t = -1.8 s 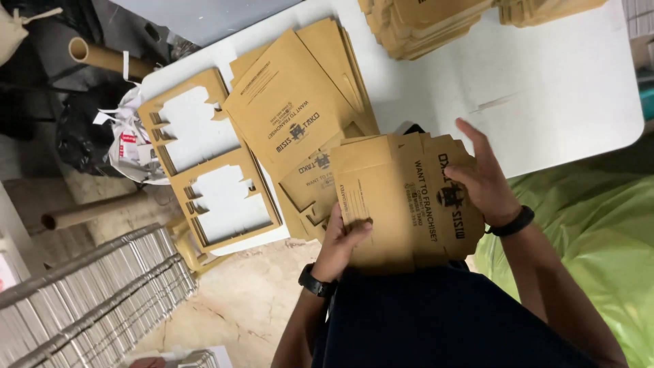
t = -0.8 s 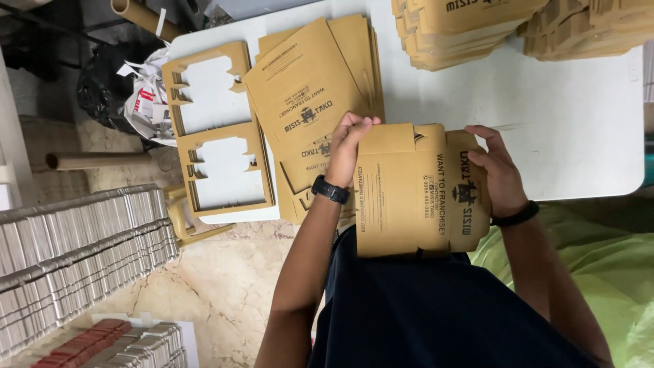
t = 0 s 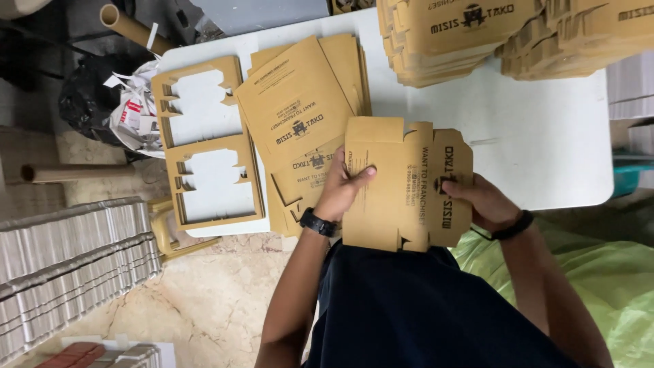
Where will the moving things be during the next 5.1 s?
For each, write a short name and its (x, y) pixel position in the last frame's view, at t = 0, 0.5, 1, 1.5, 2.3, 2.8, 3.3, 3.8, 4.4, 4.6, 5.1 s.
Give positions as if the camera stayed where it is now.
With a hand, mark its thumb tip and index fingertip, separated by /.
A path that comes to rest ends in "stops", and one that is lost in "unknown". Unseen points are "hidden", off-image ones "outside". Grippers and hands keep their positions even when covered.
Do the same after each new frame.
stack of printed brown box blanks: (407, 184) hidden (377, 6) (335, 63) (335, 63) (335, 63) (335, 63) hidden hidden hidden hidden
bundle of die-cut brown cardboard sheets with window frames: (304, 133) (304, 133) (304, 133) (302, 149) (222, 74) (280, 81) (311, 138) (306, 139) (291, 143) (298, 141) (278, 140)
left hand: (374, 168)/(357, 139) (351, 233)/(344, 211) (342, 230)/(347, 218) (340, 234)/(346, 214) (157, 69)/(148, 124) (97, 29)/(97, 73) (185, 35)/(177, 58) (244, 136)/(256, 134) (273, 205)/(273, 205) (279, 206)/(274, 209) (280, 216)/(274, 215)
right hand: (435, 181)/(427, 169) outside outside/(463, 20) (454, 166)/(457, 173) (352, 212)/(354, 220) (247, 198)/(287, 146) (318, 183)/(325, 165) (342, 172)/(364, 172) (330, 172)/(346, 178) (347, 189)/(354, 182) (263, 210)/(266, 218)

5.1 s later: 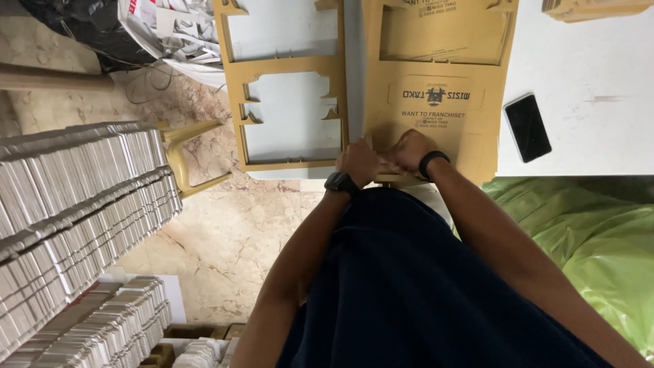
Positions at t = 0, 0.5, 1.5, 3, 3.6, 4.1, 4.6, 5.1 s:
bundle of die-cut brown cardboard sheets with window frames: (437, 72) (437, 72) (443, 80) (432, 79) (435, 78) (431, 80) (418, 85) (429, 82)
left hand: (377, 162)/(365, 161) (386, 150)/(377, 153) (379, 166)/(395, 171) (420, 176)/(413, 186) (423, 175)/(420, 185) (428, 173)/(411, 178) (451, 161)/(448, 147) (370, 108)/(359, 107)
right hand: (385, 157)/(391, 167) (403, 160)/(407, 163) (411, 175)/(429, 177) (423, 174)/(431, 174) (423, 168)/(428, 173) (470, 163)/(475, 170) (474, 169)/(479, 165) (471, 174)/(478, 172)

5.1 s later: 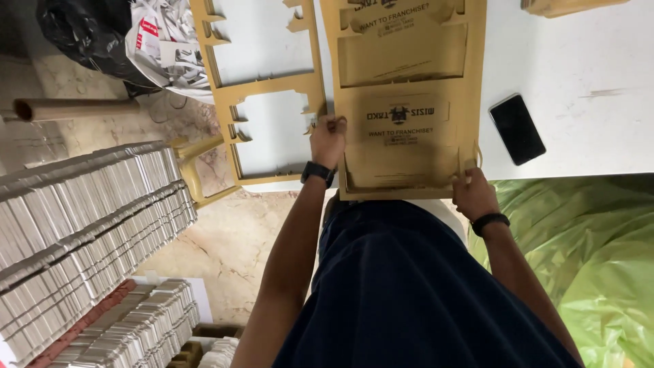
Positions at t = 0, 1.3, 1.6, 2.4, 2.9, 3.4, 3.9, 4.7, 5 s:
left hand: (344, 120)/(336, 119) (369, 116)/(363, 113) (353, 119)/(348, 115) (349, 133)/(341, 134) (358, 139)/(352, 141) (366, 144)/(346, 137) (363, 133)/(349, 123) (354, 134)/(343, 119) (347, 134)/(336, 121)
right hand: (452, 180)/(462, 176) (381, 153)/(389, 151) (360, 122)/(373, 130) (348, 127)/(364, 141) (361, 131)/(371, 142) (369, 147)/(383, 158) (357, 122)/(370, 136) (437, 113)/(444, 111) (440, 112)/(461, 108)

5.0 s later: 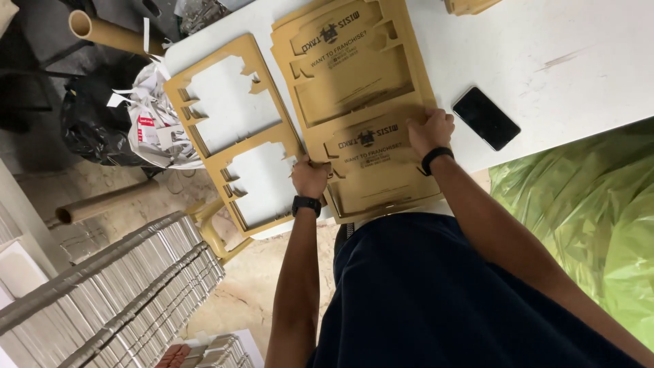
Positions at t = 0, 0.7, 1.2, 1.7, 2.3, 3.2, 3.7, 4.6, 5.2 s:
left hand: (329, 167)/(318, 158) (405, 125)/(345, 103) (406, 120)/(342, 101) (401, 121)/(339, 104) (400, 117)/(338, 105) (414, 134)/(345, 115) (397, 137)/(348, 111) (409, 142)/(361, 112) (402, 141)/(363, 109)
right hand: (407, 125)/(426, 115) (417, 120)/(425, 115) (401, 114)/(423, 121) (398, 122)/(427, 123) (397, 128)/(429, 128) (421, 149)/(431, 140) (417, 155)/(428, 150) (417, 147)/(426, 154) (423, 135)/(431, 148)

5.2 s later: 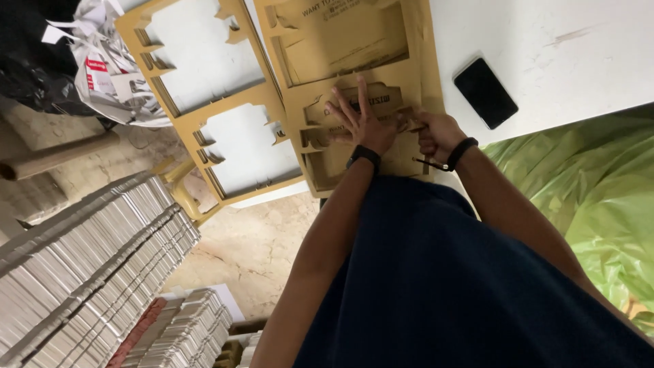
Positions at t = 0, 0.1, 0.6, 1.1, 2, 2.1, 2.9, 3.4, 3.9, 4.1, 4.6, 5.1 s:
bundle of die-cut brown cardboard sheets with window frames: (353, 76) (351, 78) (346, 71) (348, 79) (348, 76) (349, 74) (346, 77) (357, 78) (368, 76) (375, 83) (376, 86) (380, 70)
left hand: (396, 115)/(358, 76) (398, 117)/(356, 79) (389, 104)/(347, 78) (390, 105)/(341, 81) (368, 102)/(339, 85) (338, 97)/(305, 74) (309, 106)/(296, 82) (319, 108)/(304, 86) (337, 111)/(326, 84) (334, 110)/(324, 89) (338, 122)/(328, 104) (348, 109)/(341, 87)
right hand: (418, 110)/(427, 125) (415, 116)/(420, 137) (390, 99)/(408, 100) (406, 94)/(407, 103) (406, 92)/(410, 110) (410, 92)/(414, 110) (408, 108)/(409, 103) (387, 124)/(429, 80) (414, 118)/(449, 73) (438, 118)/(460, 76) (440, 132)/(457, 75) (448, 122)/(454, 115)

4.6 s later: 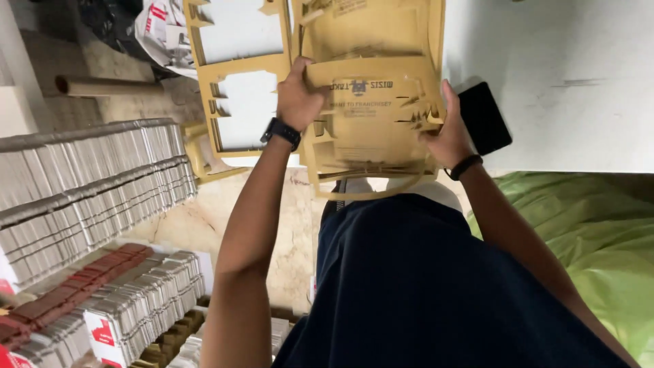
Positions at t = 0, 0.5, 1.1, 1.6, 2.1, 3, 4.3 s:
bundle of die-cut brown cardboard sheets with window frames: (366, 70) (368, 51) (363, 48) (358, 42) outside (262, 50) (178, 62)
left hand: (322, 91)/(317, 71) (325, 72)/(320, 47) (319, 74)/(313, 48) (321, 63)/(314, 37) (338, 16)/outside (179, 108)/(131, 35) (141, 82)/(126, 54)
right hand: (420, 135)/(447, 82) (429, 126)/(436, 121) (461, 104)/(446, 101) (423, 140)/(443, 107) (426, 136)/(451, 102) (333, 69)/(359, 13) (222, 77)/(230, 40)

